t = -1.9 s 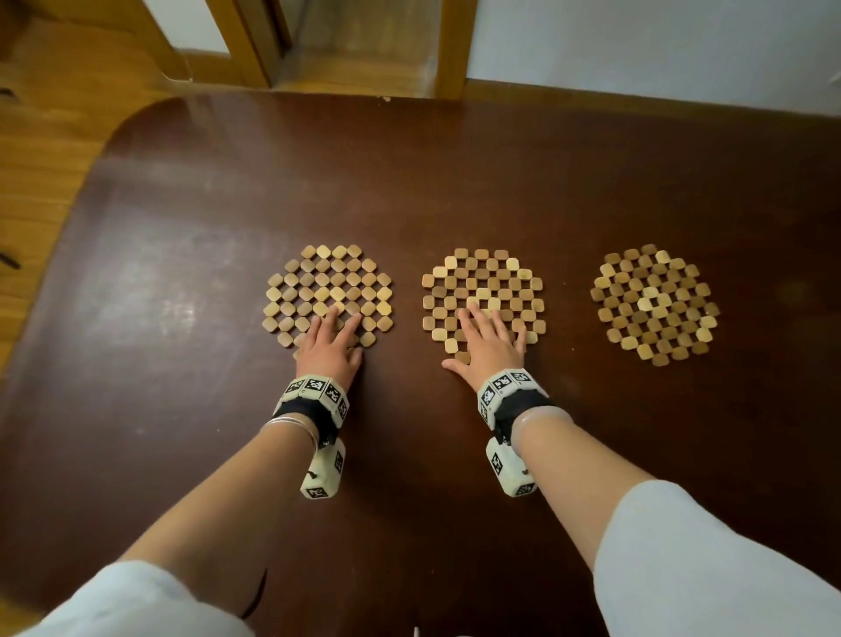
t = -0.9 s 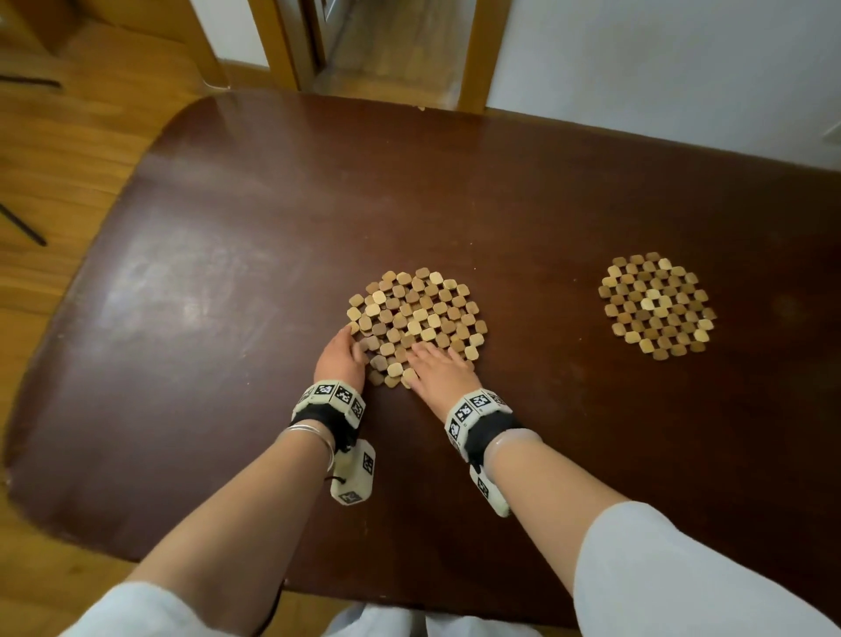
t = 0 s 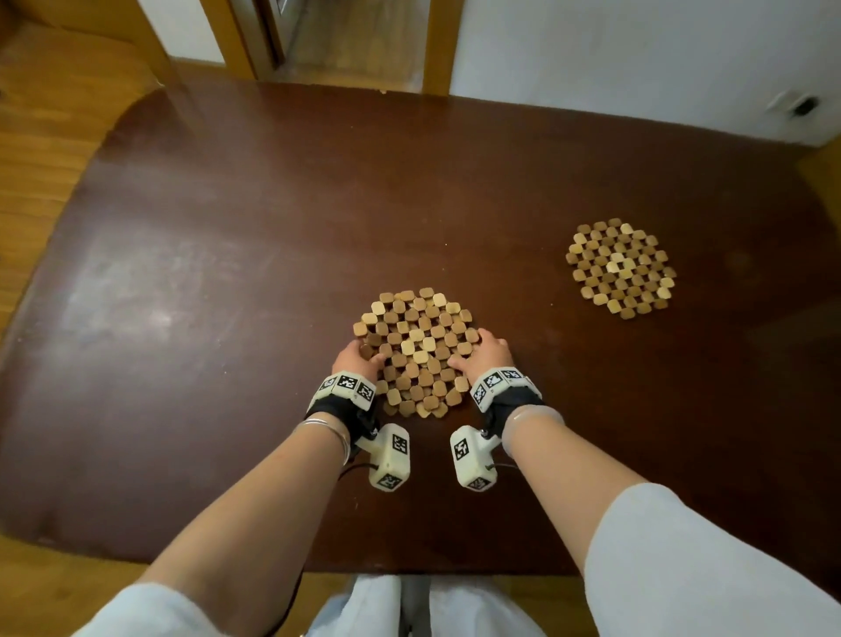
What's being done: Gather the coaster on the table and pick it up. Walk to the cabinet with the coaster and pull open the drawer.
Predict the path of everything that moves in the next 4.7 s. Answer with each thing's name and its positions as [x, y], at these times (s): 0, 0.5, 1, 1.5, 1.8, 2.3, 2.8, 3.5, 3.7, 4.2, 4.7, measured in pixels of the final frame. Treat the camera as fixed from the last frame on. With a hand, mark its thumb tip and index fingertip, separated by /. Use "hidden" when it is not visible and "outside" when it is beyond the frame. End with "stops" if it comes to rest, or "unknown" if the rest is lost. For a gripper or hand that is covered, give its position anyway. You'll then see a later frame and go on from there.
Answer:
round wooden bead coaster: [417, 349] [502, 352] [626, 268] [622, 266] [624, 284] [673, 334] outside outside outside outside outside
round wooden bead coaster: [417, 356] [503, 359] [630, 271] [625, 269] [627, 288] [681, 338] outside outside outside outside outside
round wooden bead coaster: [620, 268] [620, 268] [620, 268] [620, 268] [621, 292] [670, 343] outside outside outside outside outside
left hand: [381, 354]/[360, 342] [472, 345]/[448, 326] [596, 265]/[568, 253] [589, 261]/[567, 252] [596, 283]/[564, 271] [663, 323]/[646, 308] outside outside outside outside outside
right hand: [452, 359]/[480, 329] [546, 360]/[560, 344] [670, 270]/[679, 259] [659, 271]/[668, 260] [659, 292]/[668, 289] [704, 347]/[703, 339] outside outside outside outside outside

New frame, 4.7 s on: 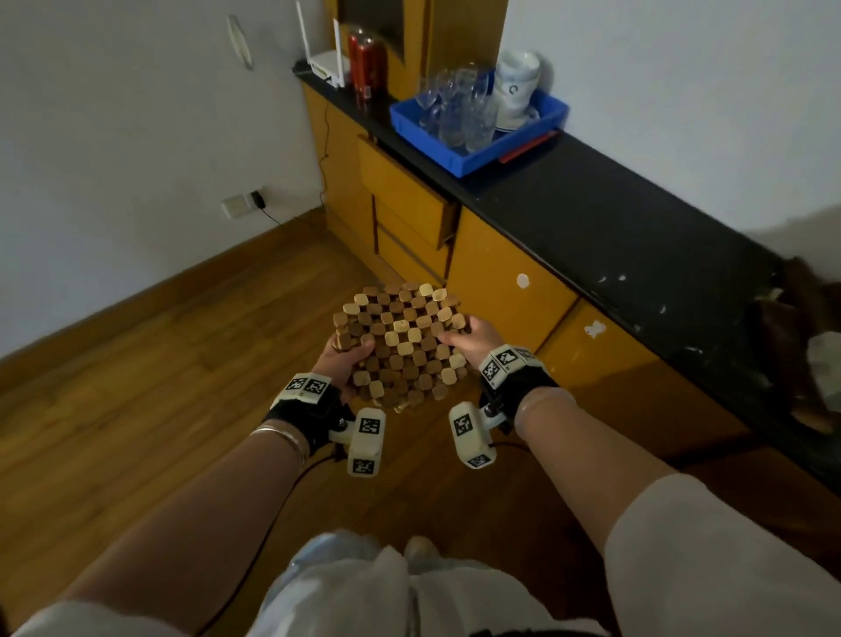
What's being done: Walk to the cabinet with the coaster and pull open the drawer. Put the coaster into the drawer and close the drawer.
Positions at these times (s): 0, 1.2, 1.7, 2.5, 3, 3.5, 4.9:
round wooden bead coaster: [401, 341] [355, 142] [343, 134] [308, 135] [326, 148] [380, 184] [377, 177]
round wooden bead coaster: [401, 347] [354, 144] [342, 136] [307, 137] [324, 150] [379, 186] [376, 178]
round wooden bead coaster: [401, 349] [355, 151] [343, 142] [308, 142] [325, 154] [379, 189] [376, 179]
yellow wooden drawer: [403, 193] [403, 193] [403, 192] [359, 207] [344, 204] stops
left hand: [376, 344]/[363, 327] [341, 140]/[335, 140] [336, 139]/[340, 136] [300, 133]/[308, 137] [316, 141]/[325, 146] [376, 184]/[376, 189] [363, 176]/[366, 177]
right hand: [432, 334]/[454, 324] [377, 145]/[386, 153] [388, 153]/[400, 160] [349, 176]/[355, 191] [355, 162]/[355, 184] [399, 190]/[408, 206] [400, 194]/[405, 207]

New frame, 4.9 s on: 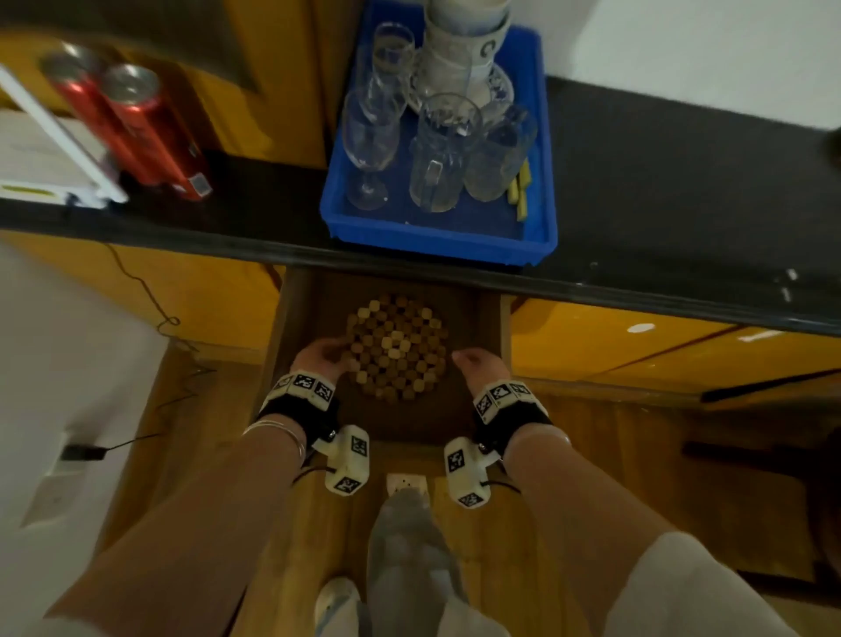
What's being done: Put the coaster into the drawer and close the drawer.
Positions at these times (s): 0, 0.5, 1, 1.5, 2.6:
yellow wooden drawer: [392, 447] [380, 465] [386, 418] [393, 335] [401, 298]
left hand: [356, 360]/[341, 346] [304, 468]/[247, 425] [311, 410]/[231, 364] [311, 321]/[243, 300] [315, 292]/[275, 271]
right hand: [454, 353]/[458, 355] [469, 482]/[502, 453] [466, 425]/[534, 399] [481, 340]/[545, 324] [505, 304]/[538, 299]

